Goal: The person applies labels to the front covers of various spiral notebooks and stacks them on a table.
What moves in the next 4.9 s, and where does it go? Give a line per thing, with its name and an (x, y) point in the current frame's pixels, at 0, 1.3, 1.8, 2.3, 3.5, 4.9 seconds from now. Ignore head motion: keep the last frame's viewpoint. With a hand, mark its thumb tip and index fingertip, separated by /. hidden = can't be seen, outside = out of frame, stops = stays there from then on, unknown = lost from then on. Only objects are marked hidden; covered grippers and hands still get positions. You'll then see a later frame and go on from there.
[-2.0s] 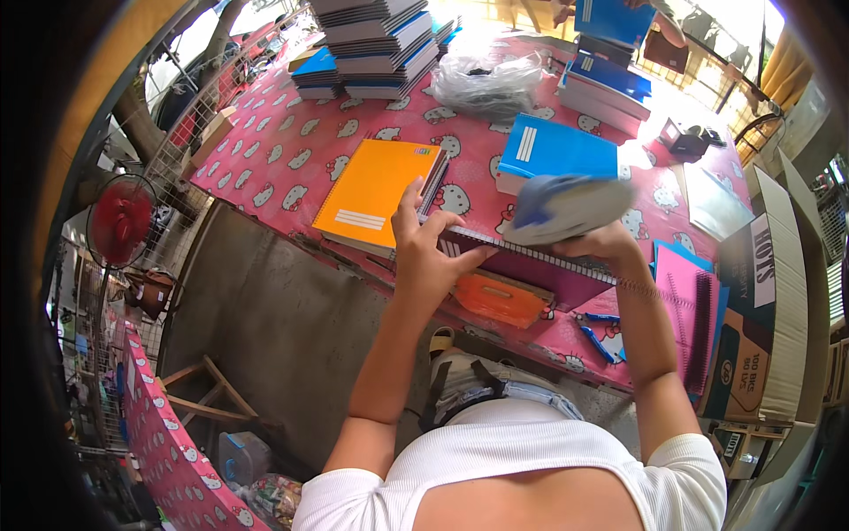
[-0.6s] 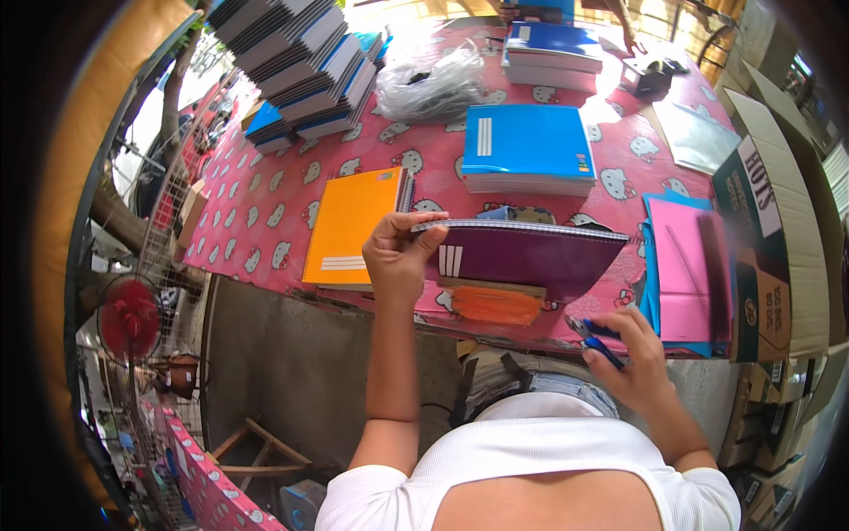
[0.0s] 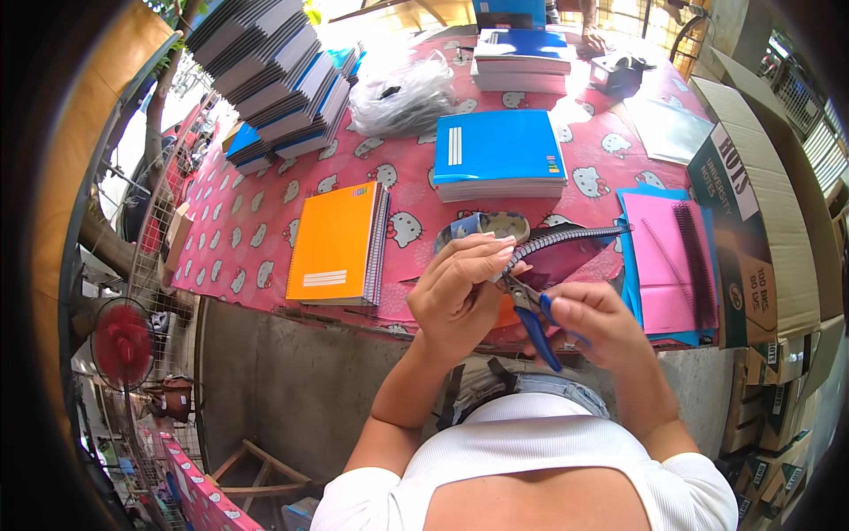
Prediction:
purple spiral notebook: (564, 262) (339, 244) stops
light blue spiral notebook: (497, 147) (508, 152) (498, 120) (479, 232) (457, 282) (445, 288)
blue-handled cutting pliers: (535, 313) (584, 306) stops
black spiral coil: (557, 236) (379, 238) (374, 229) stops
black spiral coil: hidden hidden hidden hidden (609, 262) (627, 284)
left hand: (498, 260)/(504, 254) (374, 179)/(364, 170) (437, 126)/(428, 115) (402, 248)/(382, 232) (544, 273)/(535, 263) (549, 295)/(541, 277)
right hand: (555, 313)/(526, 306) (560, 163)/(573, 162) (554, 143)/(557, 128) (547, 264)/(545, 247) (595, 273)/(588, 253) (560, 287)/(565, 274)

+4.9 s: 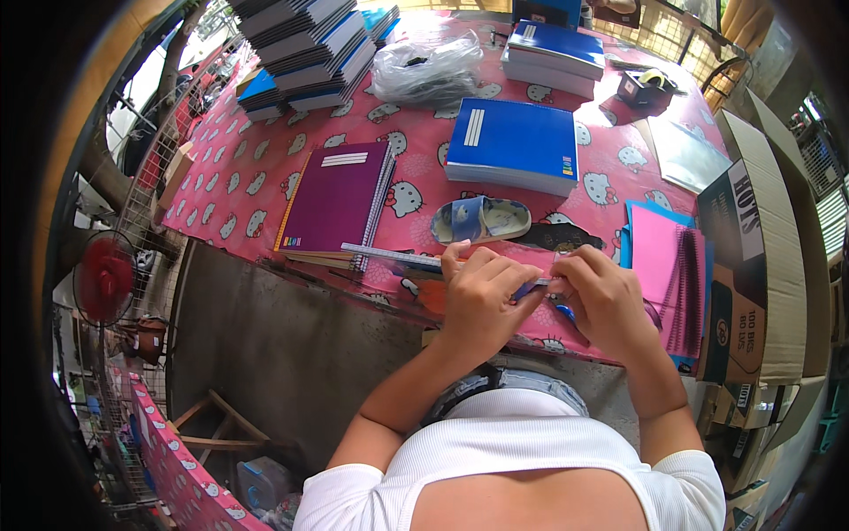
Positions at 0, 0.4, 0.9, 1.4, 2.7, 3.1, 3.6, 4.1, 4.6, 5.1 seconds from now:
light blue spiral notebook: (438, 264) (446, 274) (428, 257) (449, 261) (435, 264) (436, 268) (448, 259) (557, 238) (500, 220) (325, 205)
blue and white slipper: (480, 219) (484, 220) (591, 250) (541, 233) (445, 209) (414, 207) (485, 212) stops
blue-handled cutting pliers: (565, 311) (565, 311) (565, 311) (565, 311) (565, 311) (565, 311) (572, 317) (541, 288) (497, 291) (572, 288)
black spiral coil: (624, 295) (626, 306) (587, 287) (575, 276) (499, 251) (474, 257) (466, 234) (543, 220) (505, 199) (285, 210)
left hand: (542, 291)/(538, 271) (527, 295)/(523, 264) (533, 284)/(512, 266) (508, 273)/(493, 246) (422, 245)/(369, 204) (374, 237)/(361, 218) (386, 224)/(382, 210) (513, 238)/(498, 228) (443, 219)/(420, 215) (277, 237)/(280, 249)
right hand: (555, 284)/(563, 272) (514, 219)/(523, 201) (578, 263)/(575, 237) (566, 245)/(552, 216) (477, 231)/(452, 197) (448, 228)/(425, 193) (576, 327)/(585, 303) (528, 318)/(560, 262) (521, 297)/(503, 282) (532, 219)/(537, 210)

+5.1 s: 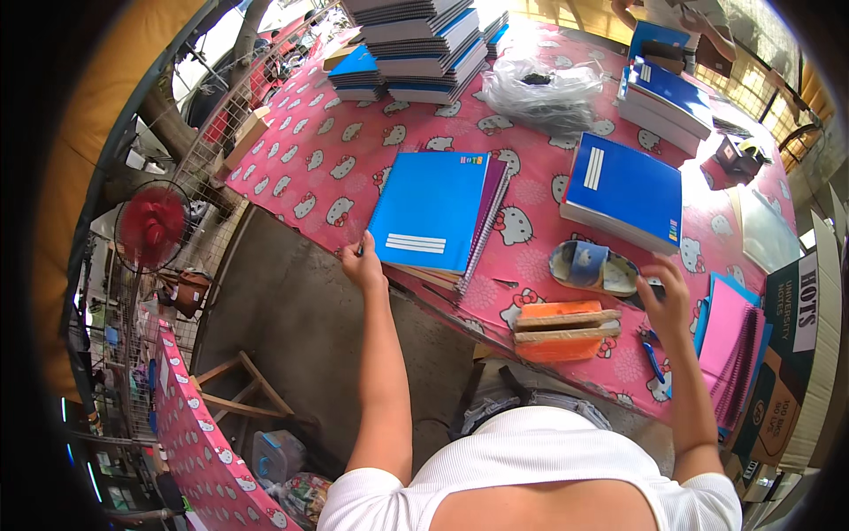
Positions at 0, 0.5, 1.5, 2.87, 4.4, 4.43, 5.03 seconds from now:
dark blue spiral notebook: (625, 187) (625, 187) (631, 191) (664, 195) (610, 304) stops
blue-handled cutting pliers: (650, 350) (650, 350) (650, 350) (650, 350) (674, 345) (658, 338) (663, 356)
left hand: (366, 230)/(366, 243) (359, 233)/(365, 229) (556, 327)/(569, 286) (598, 192)/(571, 170) (657, 330)/(687, 287) (656, 329)/(683, 289) (672, 319)/(673, 304)
right hand: (640, 280)/(645, 272) (498, 152)/(498, 155) (668, 211)/(678, 225) (700, 228)/(707, 214) (626, 344)/(637, 323) (652, 334)/(661, 322) (715, 323)/(721, 304)

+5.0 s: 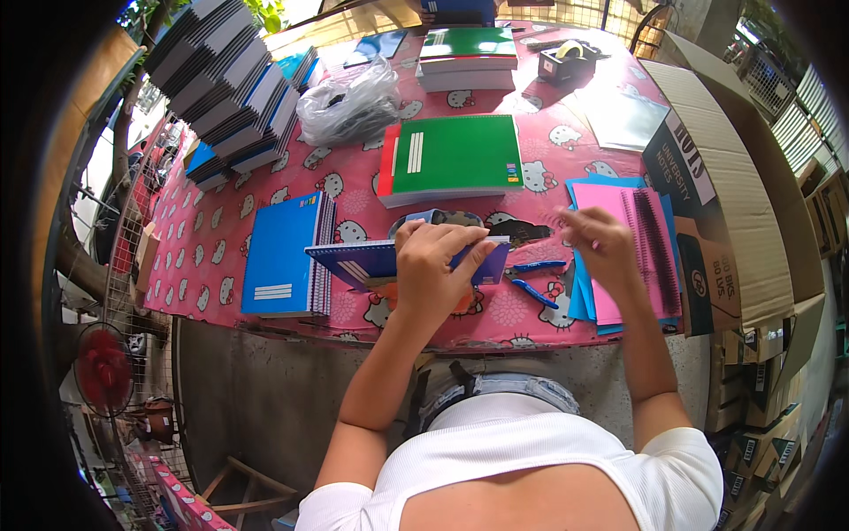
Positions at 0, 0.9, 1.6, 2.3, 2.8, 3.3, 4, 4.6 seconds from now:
dark blue spiral notebook: (401, 263) (405, 262) (405, 264) (404, 274) (401, 268) (417, 262) (434, 253) (420, 260)
blue and white slipper: (438, 222) (438, 222) (438, 222) (436, 224) (563, 195) (494, 212) (419, 206) (381, 210)
black spiral coil: (590, 236) (574, 243) (581, 265) (563, 286) (557, 256) (526, 255) (462, 232) (430, 249)
left hand: (490, 244)/(484, 230) (497, 242)/(485, 233) (481, 258)/(474, 245) (475, 278)/(464, 261) (475, 266)/(461, 256) (424, 259)/(403, 245) (388, 250)/(361, 233) (345, 249)/(325, 233)
right hand: (575, 224)/(570, 203) (535, 243)/(522, 231) (520, 245)/(520, 233) (471, 238)/(468, 220) (534, 240)/(521, 209) (499, 235)/(483, 200) (455, 214)/(433, 190) (407, 223)/(388, 197)

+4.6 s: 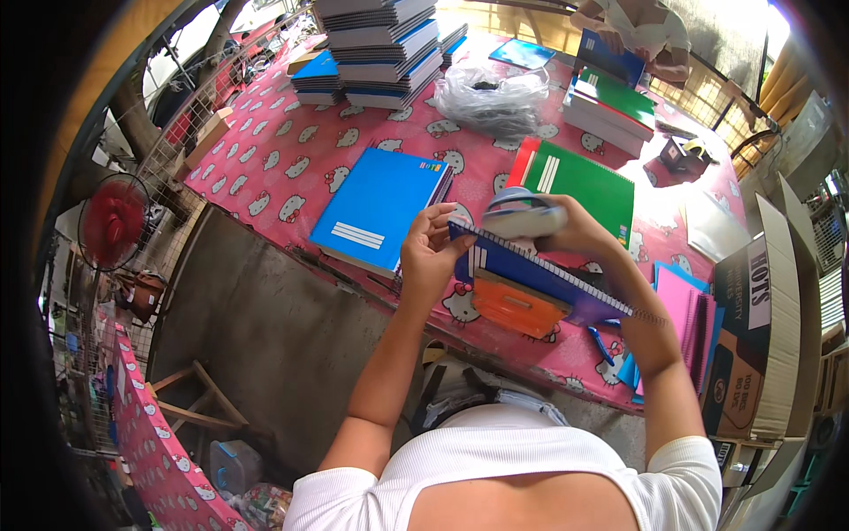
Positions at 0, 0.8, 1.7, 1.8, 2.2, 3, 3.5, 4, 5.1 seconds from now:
dark blue spiral notebook: (541, 276) (545, 276) (522, 284) (525, 285) (452, 195) (383, 214) (382, 206) stops
green spiral notebook: (584, 189) (584, 189) (584, 189) (584, 189) (584, 189) (578, 192) (579, 168) (518, 271) (529, 274)
blue and white slipper: (523, 215) (590, 273) stops
blue-handled cutting pliers: (602, 337) (602, 337) (581, 370) (576, 375) (597, 341) (612, 341) stops
black spiral coil: (554, 271) (546, 254) (575, 302) (579, 304) (463, 143) (417, 238) hidden hidden hidden
left hand: (474, 234)/(458, 209) (470, 226)/(465, 214) (545, 348)/(545, 344) (544, 348)/(548, 345) (322, 149)/(324, 152) (436, 170)/(437, 166) (496, 156)/(492, 143) (474, 256)/(447, 217) (593, 304)/(597, 286)
right hand: (535, 237)/(525, 205) (600, 333)/(623, 305) (573, 382)/(582, 357) (576, 383)/(565, 369) (596, 346)/(609, 326) (625, 236)/(633, 240) (612, 221)/(633, 208) (573, 312)/(583, 280) (593, 355)/(620, 284)

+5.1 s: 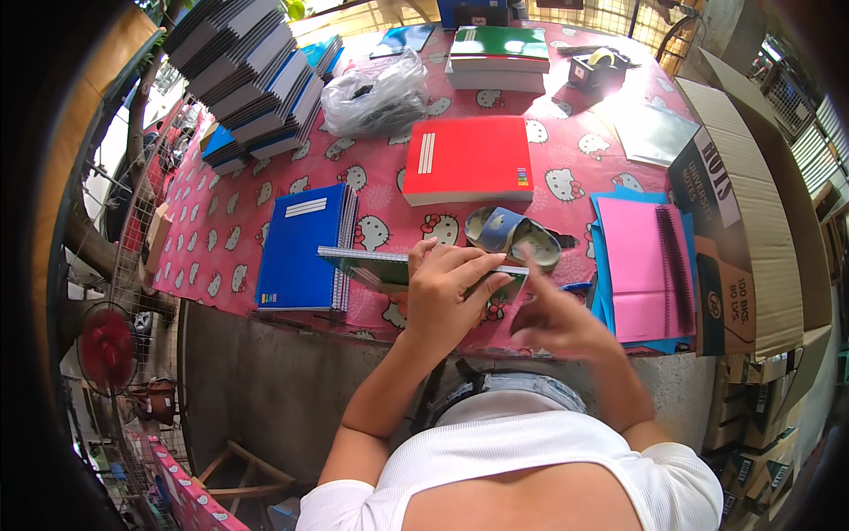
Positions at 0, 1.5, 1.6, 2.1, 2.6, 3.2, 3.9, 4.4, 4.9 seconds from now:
green spiral notebook: (418, 273) (409, 289) (413, 284) (403, 287) (391, 309) (398, 289) (403, 287) (423, 280) (415, 285)
blue and white slipper: (513, 238) (513, 238) (513, 238) (513, 238) (507, 237) (583, 229) (481, 230) (419, 221) (384, 210)
black spiral coil: hidden (553, 293) (544, 291) (544, 294) (566, 321) (549, 285) (528, 281) (491, 265) (440, 265)
left hand: (501, 277)/(498, 257) (494, 296)/(494, 276) (489, 288)/(483, 269) (483, 295)/(477, 277) (487, 312)/(481, 290) (484, 286)/(465, 259) (425, 274)/(397, 259) (394, 264)/(361, 246) (345, 266)/(319, 245)
right hand: (526, 329)/(534, 242) (528, 308)/(525, 293) (531, 299)/(525, 280) (521, 291)/(521, 279) (527, 249)/(539, 229) (555, 253)/(537, 218) (488, 254)/(462, 215) (447, 242)/(419, 214) (413, 236)/(392, 217)

